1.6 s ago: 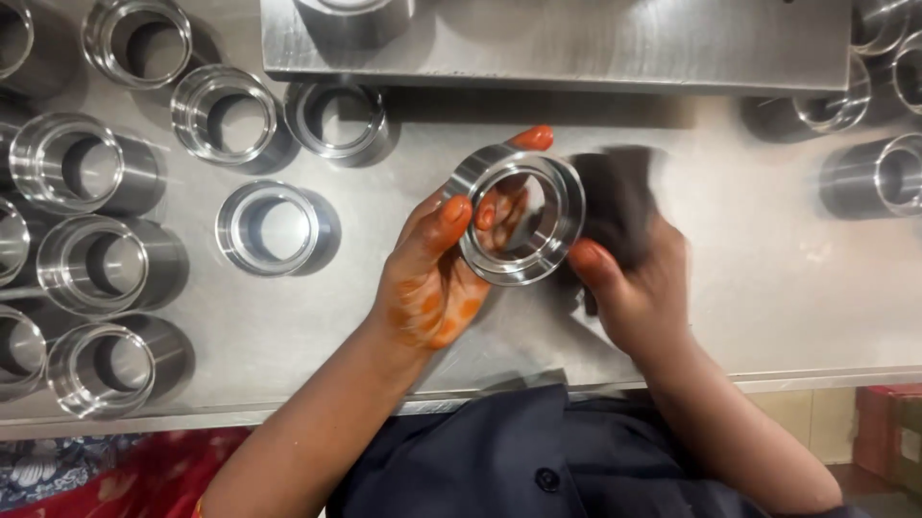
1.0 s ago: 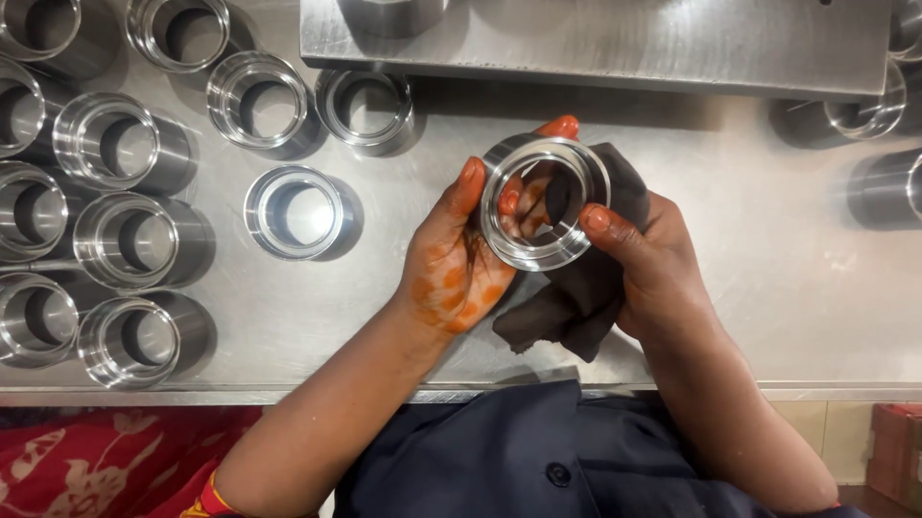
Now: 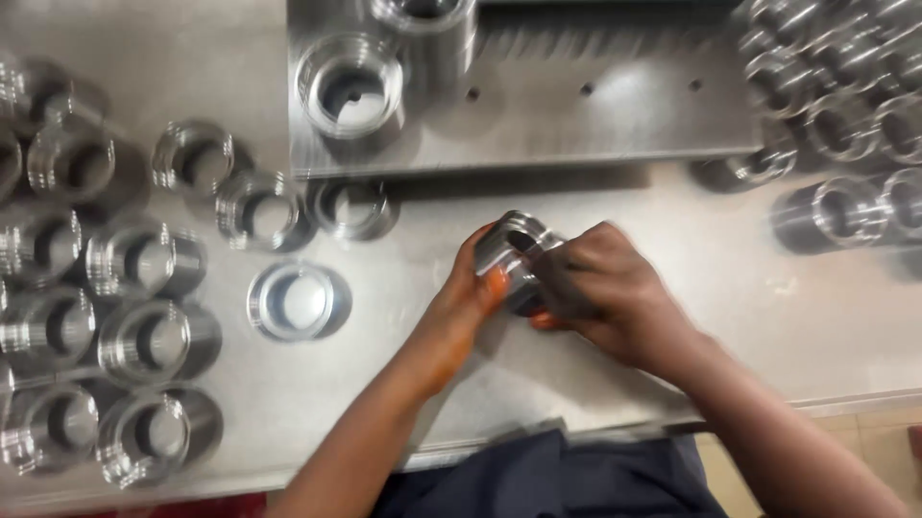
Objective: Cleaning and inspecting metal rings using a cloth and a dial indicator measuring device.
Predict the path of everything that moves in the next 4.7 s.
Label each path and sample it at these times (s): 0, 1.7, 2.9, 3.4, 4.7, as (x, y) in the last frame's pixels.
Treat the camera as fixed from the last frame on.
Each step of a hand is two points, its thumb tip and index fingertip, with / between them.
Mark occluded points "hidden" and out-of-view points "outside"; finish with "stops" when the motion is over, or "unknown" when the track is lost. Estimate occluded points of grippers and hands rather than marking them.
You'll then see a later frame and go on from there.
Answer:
dark cleaning cloth: (555, 281) hidden (551, 266) (550, 302) (541, 416)
steel ring: (519, 259) hidden (677, 212) stops
steel ring: (351, 207) (443, 260) (534, 343) (511, 343) (496, 338)
left hand: (491, 268)/(498, 227) (473, 305)/(455, 220) (547, 386)/(536, 374) (529, 387)/(530, 364) (458, 360)/(538, 328)

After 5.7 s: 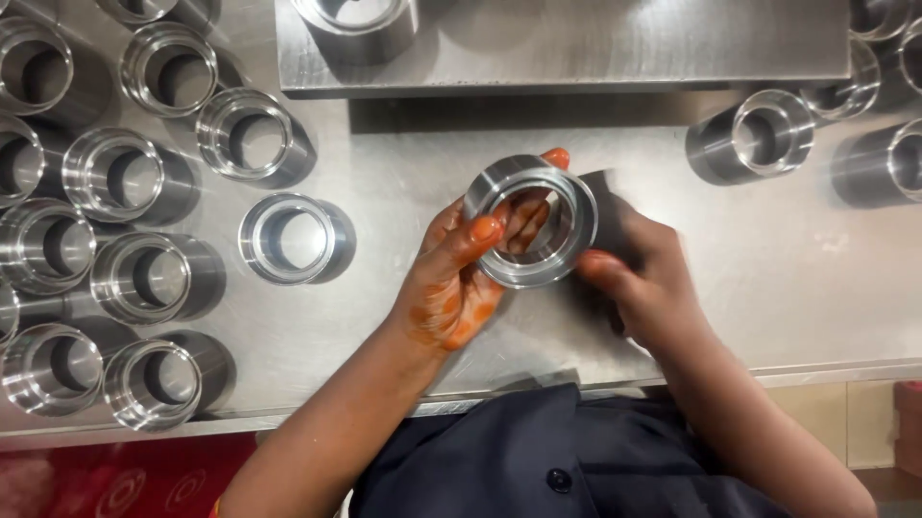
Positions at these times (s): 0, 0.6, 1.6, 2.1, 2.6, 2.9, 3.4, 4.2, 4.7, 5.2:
dark cleaning cloth: (608, 230) (562, 244) hidden hidden hidden (766, 310) (696, 243) (579, 247) (603, 320) (612, 266)
steel ring: (530, 222) (516, 244) hidden hidden hidden (767, 245) (859, 189) stops
left hand: (489, 216)/(528, 174) (472, 190)/(532, 179) (523, 211)/(525, 166) (510, 204)/(509, 159) (501, 198)/(489, 149) (520, 216)/(508, 164) (600, 303)/(583, 244) (477, 221)/(447, 237) (553, 386)/(523, 372) (506, 249)/(498, 231)
right hand: (599, 261)/(596, 224) (537, 300)/(554, 264) unknown

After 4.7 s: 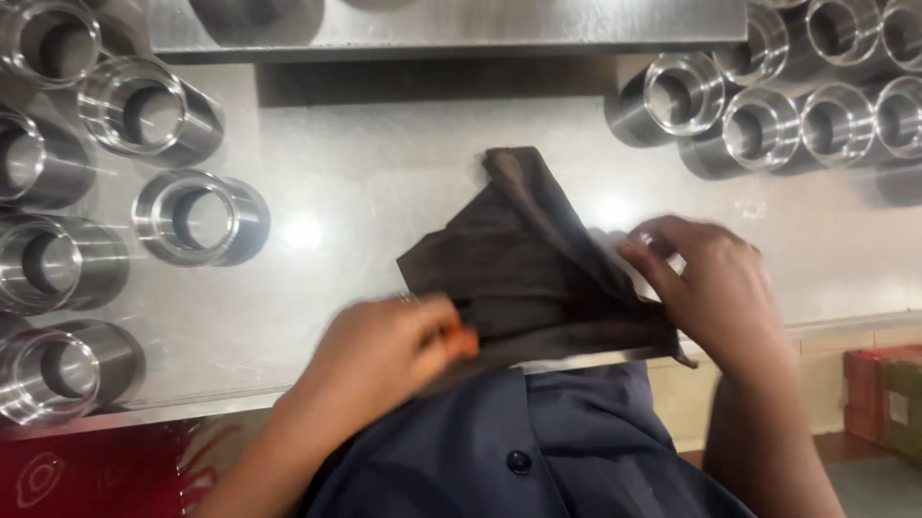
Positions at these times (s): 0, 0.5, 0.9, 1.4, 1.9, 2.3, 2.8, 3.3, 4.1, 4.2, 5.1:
dark cleaning cloth: (526, 281) (538, 231) (559, 236) (528, 241) (530, 188) (433, 199) (493, 288) (470, 331) (640, 318) (607, 285) (535, 308)
steel ring: (197, 217) (197, 217) (197, 217) (197, 217) (197, 217) (197, 217) (197, 217) (197, 217) (183, 206) (187, 209) (488, 269)
left hand: (474, 346)/(448, 337) (421, 216)/(410, 197) (445, 259)/(436, 247) (446, 258)/(407, 244) (362, 220)/(329, 204) (349, 204)/(309, 212) (456, 302)/(450, 284) (461, 301)/(482, 291) (259, 235)/(196, 237) (264, 231)/(212, 238) (537, 360)/(527, 349)
right hand: (617, 256)/(629, 239) (635, 176)/(645, 152) (662, 179)/(661, 162) (622, 211)/(647, 206) (760, 229)/(823, 193) (546, 403)/(520, 361) (484, 272)/(454, 195) (523, 334)/(478, 280) (697, 290)/(582, 246) (628, 288)/(573, 239) (507, 279)/(534, 256)

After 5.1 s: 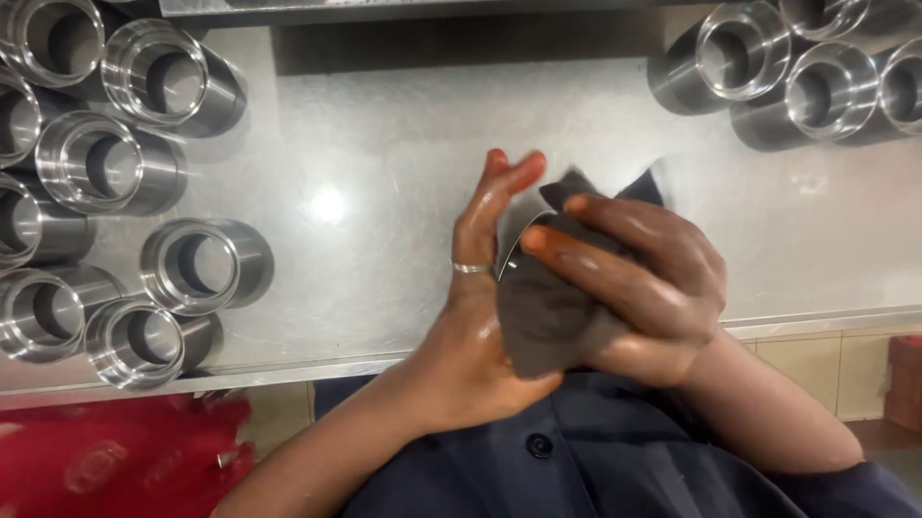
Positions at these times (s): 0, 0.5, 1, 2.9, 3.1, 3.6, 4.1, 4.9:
dark cleaning cloth: (569, 288) (575, 195) (576, 303) hidden hidden hidden hidden (626, 208)
steel ring: (524, 245) (553, 281) (482, 260) hidden outside outside outside (657, 76)
steel ring: (202, 265) (202, 265) (202, 265) (267, 245) (313, 234) (455, 153) (454, 162) (486, 179)
left hand: (569, 342)/(560, 330) (559, 329)/(571, 291) (413, 277)/(498, 184) (304, 266)/(275, 242) (348, 263)/(318, 192) (486, 211)/(487, 131) (489, 220)/(485, 128) (511, 251)/(513, 143)
right hand: (541, 257)/(573, 233) (531, 241)/(542, 221) (536, 361)/(558, 327) outside outside outside outside (648, 191)/(648, 178)

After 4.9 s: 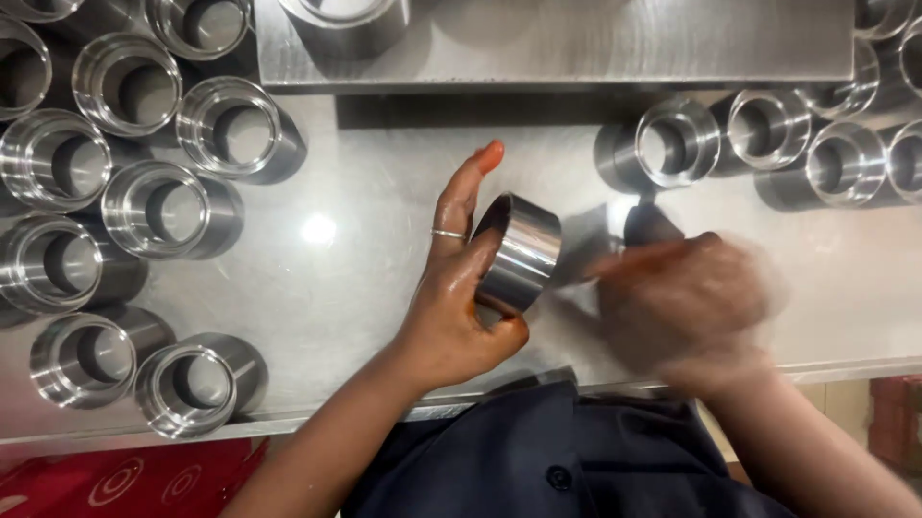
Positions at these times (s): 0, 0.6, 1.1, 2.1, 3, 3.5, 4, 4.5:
dark cleaning cloth: (641, 266) (574, 230) (541, 196) (488, 287) (802, 32) outside outside outside
steel ring: (516, 253) (531, 305) (544, 291) (446, 245) outside hidden hidden hidden
steel ring: (194, 386) (194, 386) (194, 386) (194, 386) (194, 386) (194, 386) (194, 386) (194, 363)
left hand: (531, 310)/(540, 216) (542, 334)/(535, 319) (532, 340)/(532, 324) (380, 204)/(443, 186) (474, 224)/(464, 179) (482, 231)/(481, 203) (441, 261)/(444, 236) (264, 350)/(192, 357)
right hand: (663, 252)/(664, 243) (526, 253)/(527, 218) (520, 252)/(523, 214) (475, 320)/(485, 257) outside outside outside outside

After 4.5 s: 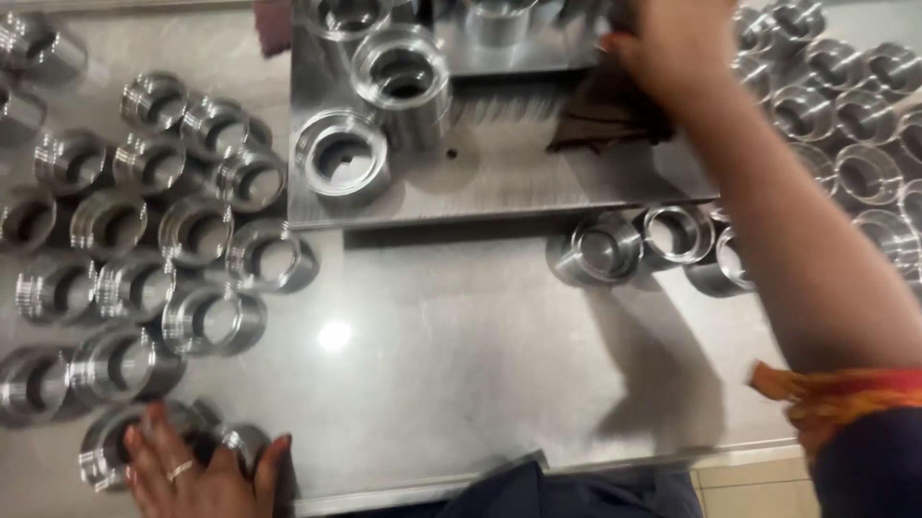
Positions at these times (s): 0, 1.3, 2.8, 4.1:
dark cleaning cloth: (612, 108) (535, 333) (547, 441) (727, 167)
steel ring: (238, 453) (520, 441) (442, 467) (675, 56)
left hand: (290, 446)/(228, 455) (542, 461)/(548, 419) (438, 379)/(490, 353) (524, 343)/(507, 284)
right hand: (611, 43)/(639, 4) (515, 388)/(521, 348) (537, 513)/(549, 466) (675, 100)/(686, 77)

